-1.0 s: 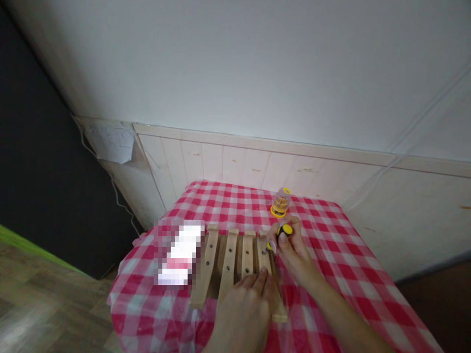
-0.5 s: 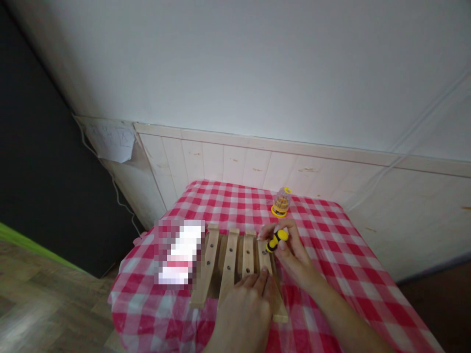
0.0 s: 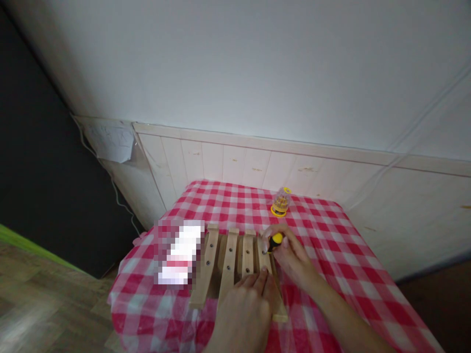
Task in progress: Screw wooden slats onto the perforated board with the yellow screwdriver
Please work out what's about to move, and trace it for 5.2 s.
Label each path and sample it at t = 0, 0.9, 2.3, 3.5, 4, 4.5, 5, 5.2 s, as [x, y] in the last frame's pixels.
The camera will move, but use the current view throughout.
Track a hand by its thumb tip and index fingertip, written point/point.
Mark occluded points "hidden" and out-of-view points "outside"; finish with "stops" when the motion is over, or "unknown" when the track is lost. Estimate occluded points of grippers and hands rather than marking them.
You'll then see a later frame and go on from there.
right hand: [284, 236]/[269, 239] [278, 244]/[272, 244] [288, 234]/[270, 246] [284, 232]/[266, 239] [278, 242]/[272, 234] [282, 241]/[266, 242] [280, 240]/[272, 237] [288, 230]/[264, 236]

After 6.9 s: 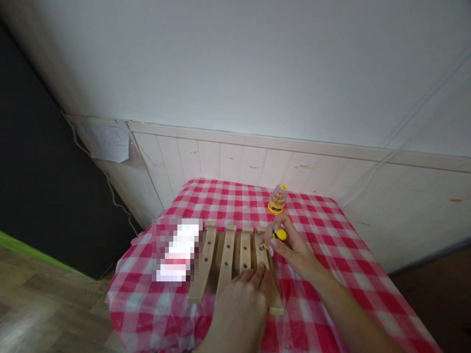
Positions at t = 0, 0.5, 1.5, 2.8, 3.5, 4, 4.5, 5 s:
yellow and black screwdriver: [276, 236] [268, 238] [271, 237] [274, 235] [270, 236] [273, 233] [276, 234] [267, 241]
right hand: [272, 237]/[274, 233] [274, 234]/[259, 233] [279, 233]/[260, 224] [273, 236]/[272, 230] [275, 234]/[269, 231] [284, 223]/[261, 225] [278, 235]/[272, 232] [274, 238]/[259, 237]

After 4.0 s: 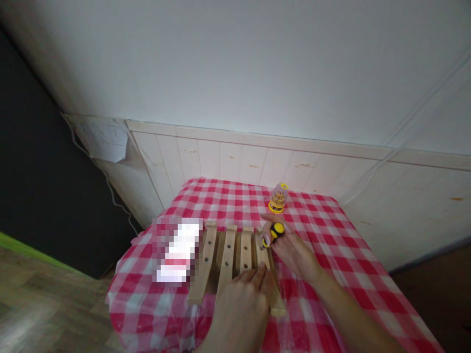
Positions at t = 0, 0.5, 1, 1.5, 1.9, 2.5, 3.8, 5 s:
yellow and black screwdriver: [274, 233] [276, 234] [268, 241] [271, 238] [290, 224] [323, 209] [302, 243] [302, 258]
right hand: [285, 223]/[262, 225] [279, 235]/[273, 233] [275, 238]/[259, 237] [273, 237]/[274, 233] [306, 211]/[286, 212] [306, 194]/[300, 194] [299, 244]/[292, 241] [275, 252]/[269, 252]

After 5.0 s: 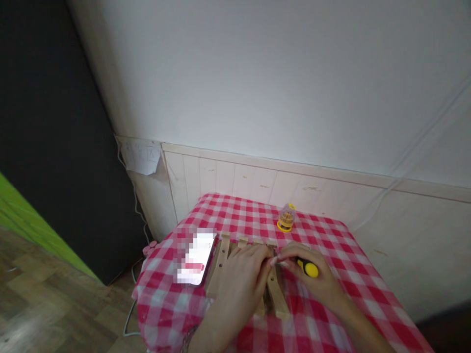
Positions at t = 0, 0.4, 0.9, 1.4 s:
yellow and black screwdriver: [305, 267] [302, 267] [289, 285] [288, 292]
left hand: [268, 257]/[270, 267] [270, 257]/[272, 270] [285, 343]/[275, 286] [286, 331]/[279, 285]
right hand: [282, 259]/[276, 261] [282, 256]/[278, 266] [280, 267]/[272, 273] [275, 272]/[276, 281]

